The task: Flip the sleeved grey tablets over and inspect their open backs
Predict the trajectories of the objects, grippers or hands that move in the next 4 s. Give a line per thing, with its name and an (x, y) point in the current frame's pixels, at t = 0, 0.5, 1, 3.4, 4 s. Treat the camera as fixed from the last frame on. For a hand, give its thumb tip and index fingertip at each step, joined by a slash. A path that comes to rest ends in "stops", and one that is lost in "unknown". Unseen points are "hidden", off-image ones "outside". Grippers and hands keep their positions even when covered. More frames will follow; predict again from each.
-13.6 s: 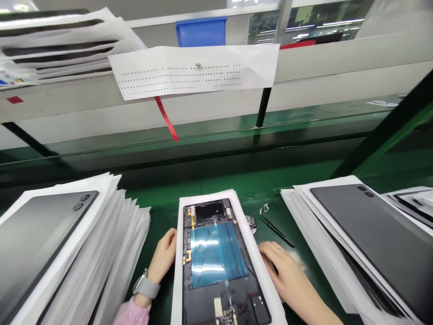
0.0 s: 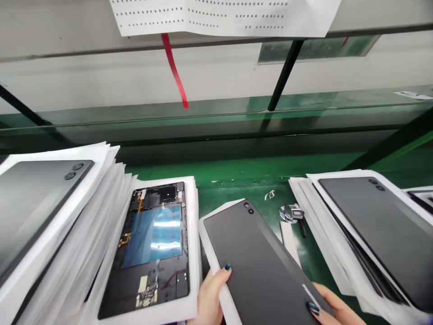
grey tablet on white foam sleeve: (260, 271) (276, 263) (249, 267) (256, 278) (267, 269)
left hand: (227, 265)/(233, 260) (232, 261)/(238, 251) (225, 252)/(240, 248) unknown

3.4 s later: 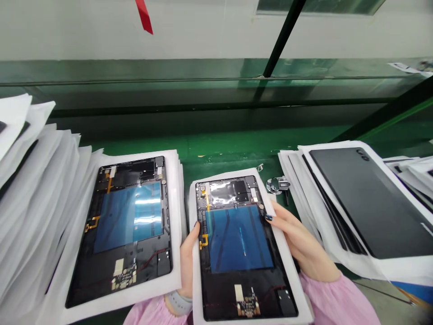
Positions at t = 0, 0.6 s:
grey tablet on white foam sleeve: (240, 248) (252, 238)
right hand: (262, 215)/(251, 201) (263, 197)/(257, 183)

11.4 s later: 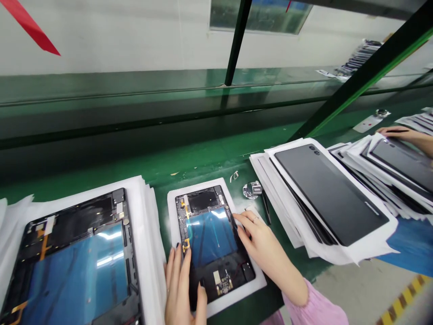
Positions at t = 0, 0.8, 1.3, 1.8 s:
left hand: (191, 278)/(189, 249) (189, 278)/(198, 257) stops
right hand: (245, 223)/(233, 216) (256, 190)/(249, 182) (229, 208)/(217, 205) (229, 209)/(215, 199)

